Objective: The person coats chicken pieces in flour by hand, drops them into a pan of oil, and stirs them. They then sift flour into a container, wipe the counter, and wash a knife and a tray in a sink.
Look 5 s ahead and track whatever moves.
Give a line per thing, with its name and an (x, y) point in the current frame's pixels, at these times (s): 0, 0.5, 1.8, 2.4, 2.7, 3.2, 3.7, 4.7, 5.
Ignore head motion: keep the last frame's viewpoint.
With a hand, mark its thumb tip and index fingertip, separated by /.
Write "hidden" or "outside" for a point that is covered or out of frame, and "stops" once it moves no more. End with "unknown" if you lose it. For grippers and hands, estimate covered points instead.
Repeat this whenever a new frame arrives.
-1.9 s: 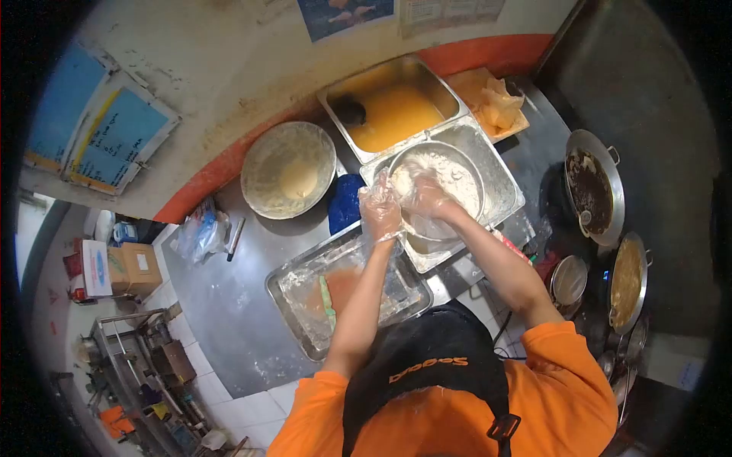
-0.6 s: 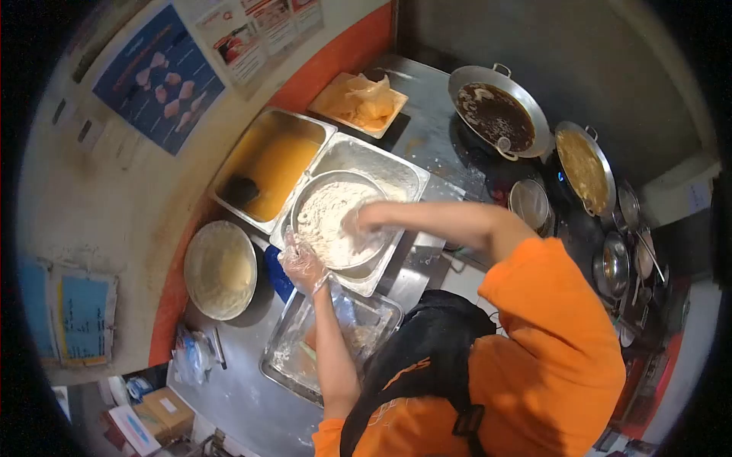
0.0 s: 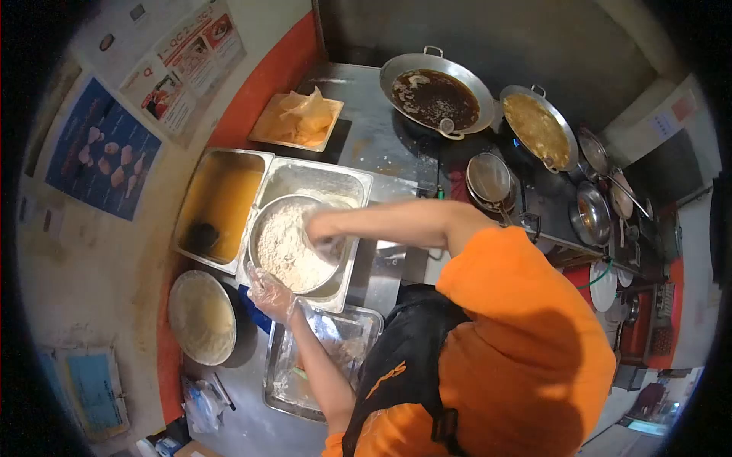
right hand: (326, 250)/(319, 244) (309, 244)/(310, 238) (291, 257)/(290, 244) (320, 252)/(317, 240) (301, 275)/(303, 264) (315, 252)/(313, 245) (314, 266)/(317, 252) (322, 257)/(321, 248) (317, 264)/(314, 251)

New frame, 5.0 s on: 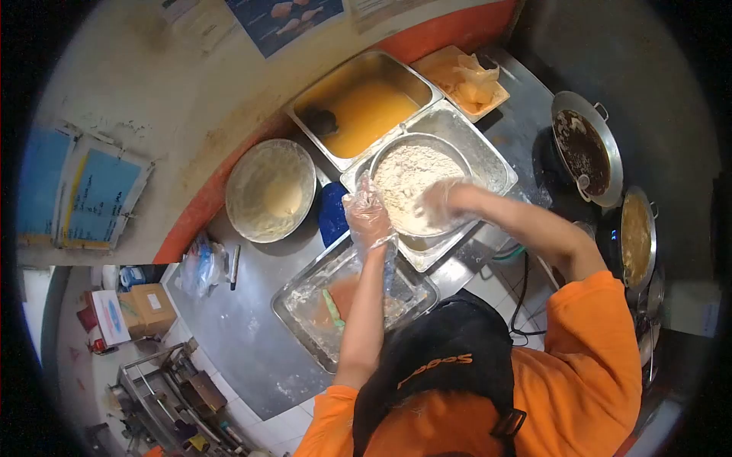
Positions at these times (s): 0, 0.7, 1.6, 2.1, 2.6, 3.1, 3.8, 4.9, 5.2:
round metal flour sieve: (420, 185) (420, 185) (419, 183) (422, 184) (422, 184) (421, 184) (421, 184) (421, 187) (433, 176)
left hand: (373, 192)/(365, 179) (372, 194)/(367, 181) (376, 192)/(369, 176) (372, 192)/(368, 175) (374, 192)/(368, 176) (374, 193)/(369, 178) (373, 191)/(368, 176) (369, 196)/(347, 182) (359, 240)/(332, 227)
right hand: (427, 217)/(428, 203) (433, 193)/(432, 191) (419, 189)/(417, 179) (402, 209)/(407, 201) (405, 214)/(404, 197) (392, 211)/(399, 198) (409, 191)/(408, 183) (455, 191)/(463, 186) (480, 187)/(486, 186)

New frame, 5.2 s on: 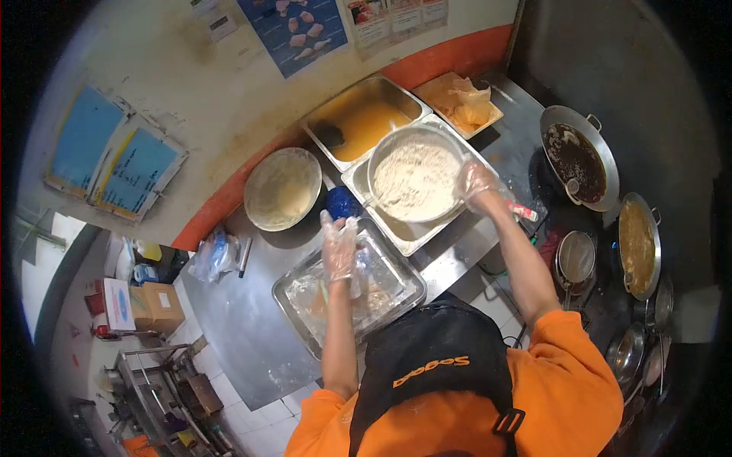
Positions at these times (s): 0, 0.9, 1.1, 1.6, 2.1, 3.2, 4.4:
round metal flour sieve: (416, 174) (424, 158) (420, 157) (519, 191) (419, 373) (311, 359) hidden
left hand: (349, 222)/(329, 214) (273, 413)/(258, 412) (304, 446)/(288, 447) outside outside outside (403, 420)/(378, 408)
right hand: (458, 182)/(464, 183) (465, 174)/(468, 173) (463, 171)/(465, 171) (542, 225)/(536, 220) (445, 376)/(445, 374) (333, 376)/(334, 366) (437, 363)/(424, 366)

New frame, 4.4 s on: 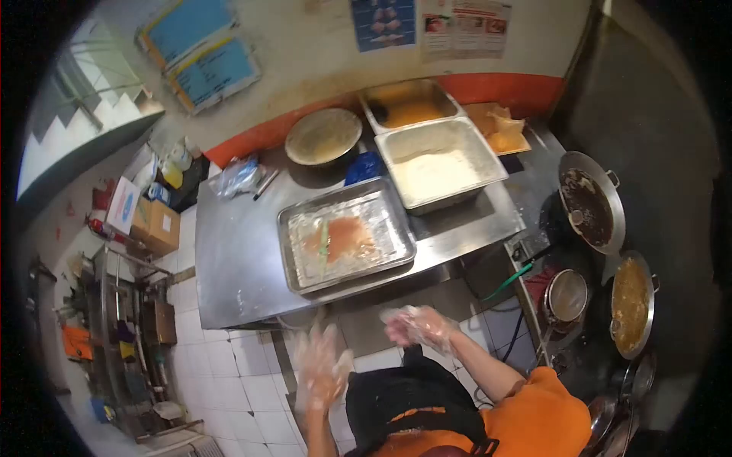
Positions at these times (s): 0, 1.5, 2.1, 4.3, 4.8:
pan of orange powder with plastic bags: (498, 128) (498, 128) (498, 128) (492, 130) (511, 104)
left hand: (348, 362)/(329, 337) (459, 145)/(457, 143) (436, 163)/(429, 153) (389, 311)/(375, 326) (367, 324)/(357, 332)
right hand: (405, 313)/(390, 316) (457, 145)/(466, 149) (478, 181)/(475, 181) (497, 164)/(497, 161) (526, 138)/(524, 139)

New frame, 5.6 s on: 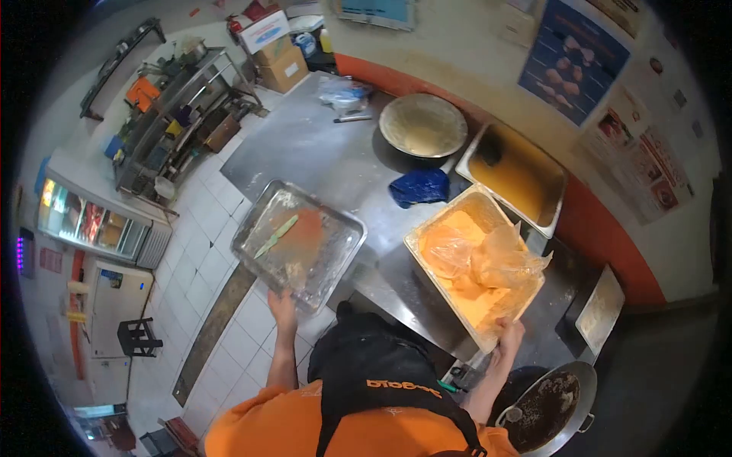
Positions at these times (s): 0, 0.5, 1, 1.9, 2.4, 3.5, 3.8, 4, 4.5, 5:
pan of orange powder with plastic bags: (476, 265) (496, 258) stops
shallow steel tray: (299, 246) (183, 314) (163, 306) (152, 286) (147, 300) (153, 256) (158, 273) (159, 285) (152, 273) (163, 274)
green knife: (277, 235) (168, 311) (150, 305) (141, 280) (134, 293) (144, 248) (148, 261) (149, 277) (142, 258) hidden
blue cloth: (419, 187) (419, 187) (265, 234) (232, 209) (227, 187) (332, 171) (430, 302) (498, 347) (341, 267) (498, 383)
small chicken scrap: hidden (200, 348) (174, 337) (168, 322) (167, 339) (158, 286) (162, 300) (162, 310) hidden hidden
left hand: (289, 287)/(283, 279) (193, 351)/(186, 348) (180, 351)/(179, 353) (171, 339)/(175, 340) (171, 346)/(175, 348) (154, 304)/(157, 304) (156, 320)/(156, 315) (156, 328)/(160, 327) (163, 323)/(166, 321) (185, 312)/(186, 310)
right hand: (502, 319)/(503, 311) (396, 230)/(407, 220) (264, 233)/(260, 225) (232, 207)/(227, 204) (231, 185)/(228, 184) (326, 179)/(331, 170) (418, 310)/(433, 302) (487, 344)/(503, 340) (334, 291)/(331, 275) (487, 388)/(498, 385)

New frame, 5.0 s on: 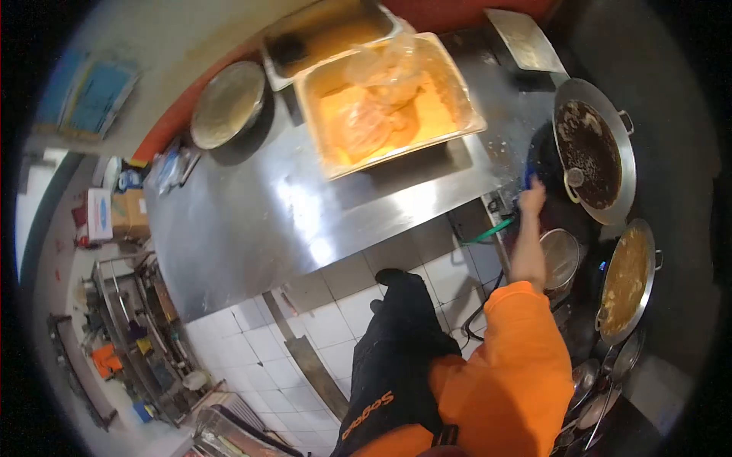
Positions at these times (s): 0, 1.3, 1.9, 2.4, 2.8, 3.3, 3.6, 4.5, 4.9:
shallow steel tray: (234, 436) hidden hidden hidden hidden (221, 420) (186, 406) (144, 381) (156, 408)
green knife: hidden hidden hidden hidden hidden (212, 425) (182, 408) (140, 378) (152, 405)
blue cloth: (531, 175) (513, 103) (518, 151) hidden hidden hidden hidden hidden hidden
small chicken scrap: hidden hidden hidden hidden hidden (242, 433) (206, 420) (143, 398) (179, 393)
left hand: (282, 437)/(282, 434) (253, 332)/(247, 328) (243, 324)/(235, 320) (242, 373)/(230, 368) unknown
right hand: (529, 188)/(532, 175) (502, 111)/(499, 105) (504, 151)/(504, 152) (480, 162)/(481, 150) unknown

